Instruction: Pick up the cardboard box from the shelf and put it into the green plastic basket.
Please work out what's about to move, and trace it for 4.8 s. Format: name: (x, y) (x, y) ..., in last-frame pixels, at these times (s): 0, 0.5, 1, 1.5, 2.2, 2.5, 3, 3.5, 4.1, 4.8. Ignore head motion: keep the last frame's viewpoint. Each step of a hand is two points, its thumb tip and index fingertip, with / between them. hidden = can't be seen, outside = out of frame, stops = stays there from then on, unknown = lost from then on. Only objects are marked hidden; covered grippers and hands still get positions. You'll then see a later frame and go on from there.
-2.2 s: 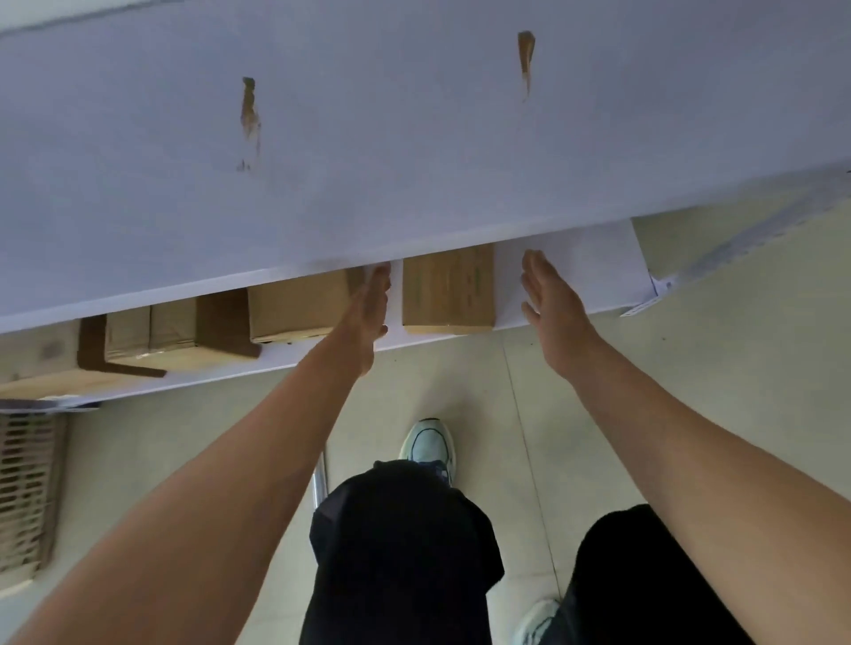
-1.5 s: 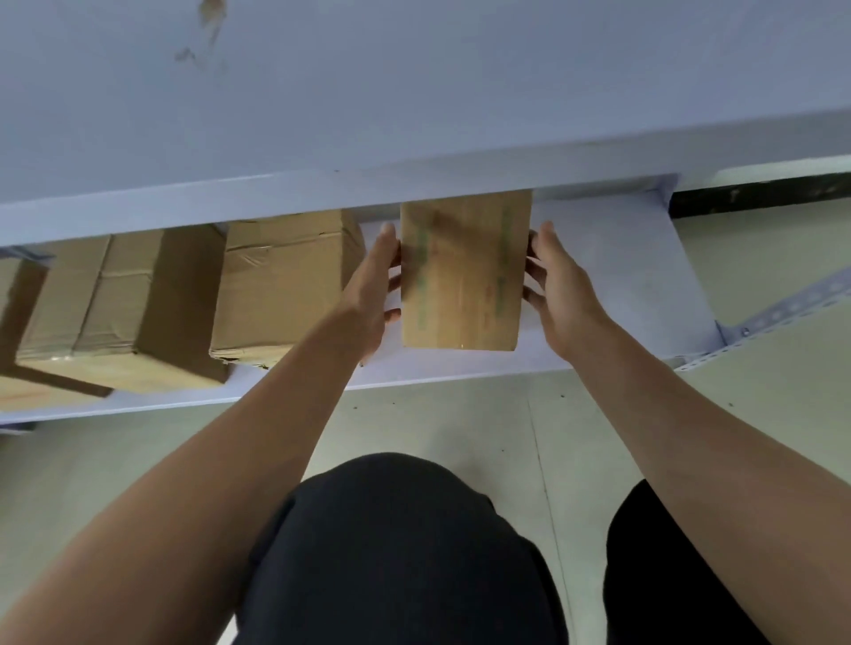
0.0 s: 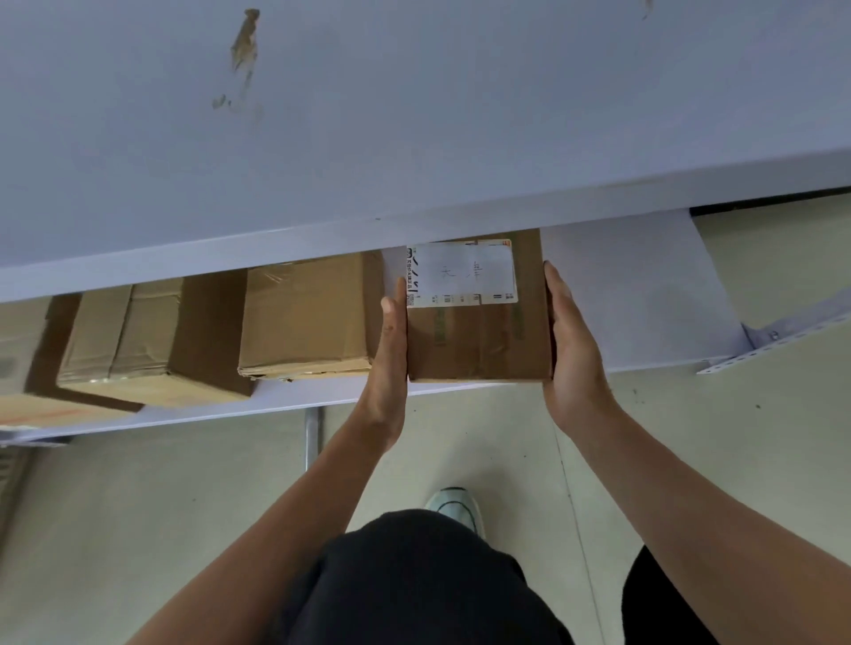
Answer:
cardboard box with green-printed tape: (477, 309) (441, 488) hidden hidden hidden hidden outside outside outside outside
left hand: (389, 299)/(417, 275) (144, 595)/(305, 466) unknown
right hand: (551, 284)/(535, 267) (619, 484)/(549, 401) unknown

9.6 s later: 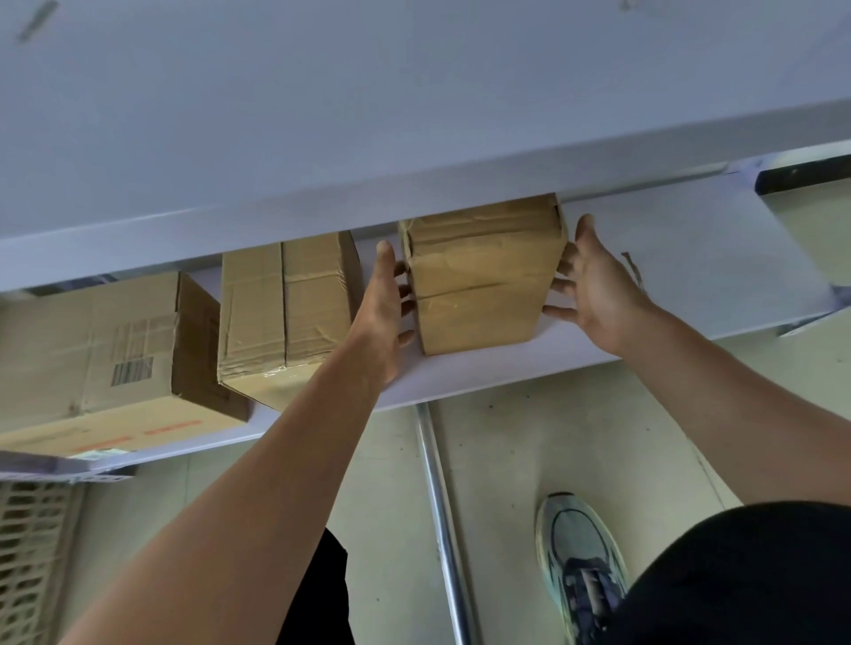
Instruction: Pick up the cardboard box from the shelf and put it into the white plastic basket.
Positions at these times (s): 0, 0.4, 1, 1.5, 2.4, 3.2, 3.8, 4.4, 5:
worn cardboard box with white label: (484, 275) (489, 265) (482, 307) (501, 326) hidden hidden hidden outside outside
left hand: (386, 242)/(422, 262) (376, 258)/(418, 274) (379, 292)/(432, 281) (368, 288)/(457, 261) unknown
right hand: (585, 216)/(536, 237) (595, 225)/(535, 248) (571, 268)/(513, 274) (606, 277)/(533, 284) unknown

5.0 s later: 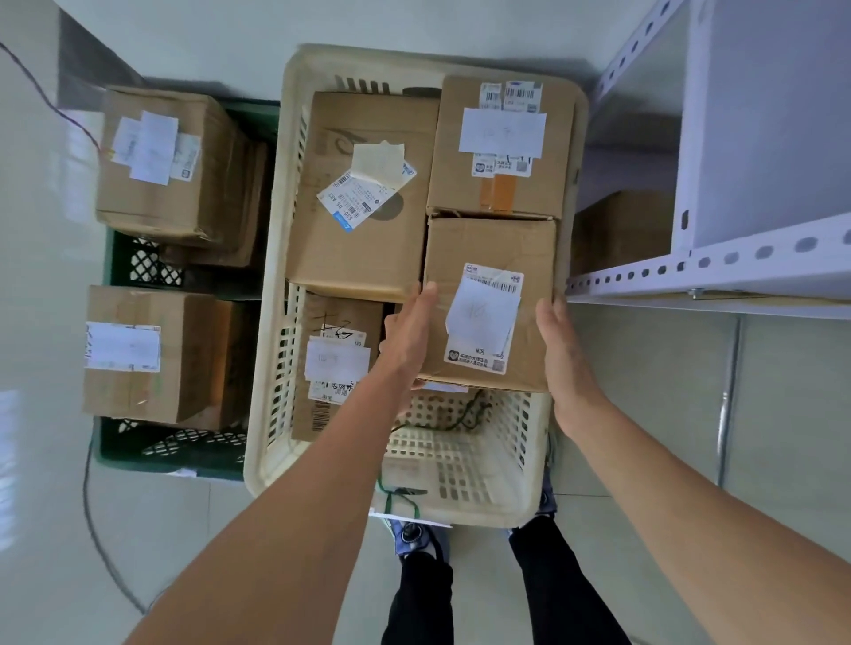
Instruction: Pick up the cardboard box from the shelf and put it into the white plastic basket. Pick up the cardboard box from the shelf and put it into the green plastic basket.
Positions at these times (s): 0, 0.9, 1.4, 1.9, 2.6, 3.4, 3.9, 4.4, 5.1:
long cardboard box with red-marked label: (807, 285) (807, 285) (807, 285) (807, 285) (807, 285) (825, 247) (833, 266) (847, 265) (827, 286)
left hand: (436, 278)/(420, 292) (454, 417)/(478, 334) unknown
right hand: (545, 294)/(553, 285) outside/(716, 289) unknown

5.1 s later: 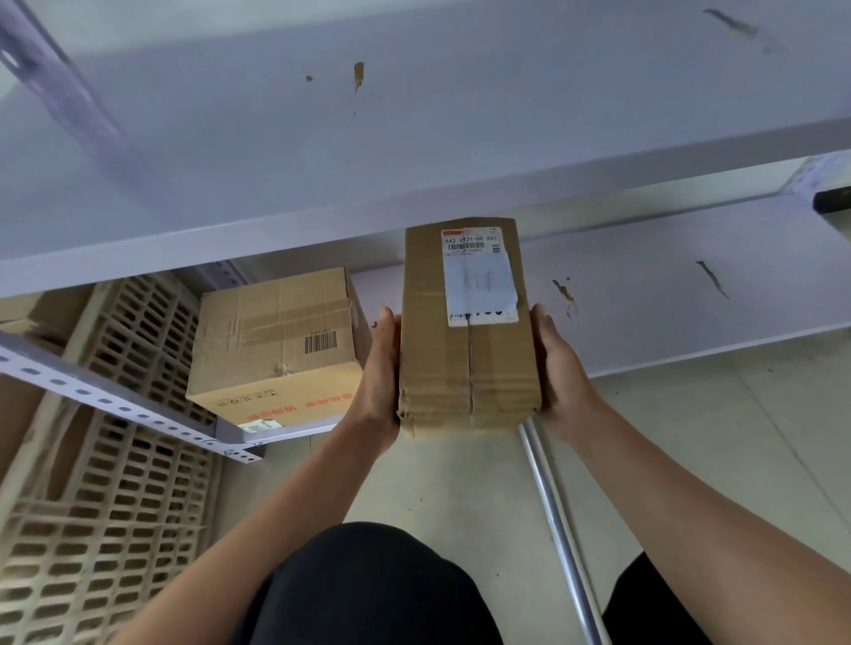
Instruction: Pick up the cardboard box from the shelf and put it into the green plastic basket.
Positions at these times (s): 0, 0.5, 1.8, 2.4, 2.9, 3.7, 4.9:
long cardboard box with red-marked label: (467, 323) (469, 329) hidden hidden hidden outside outside

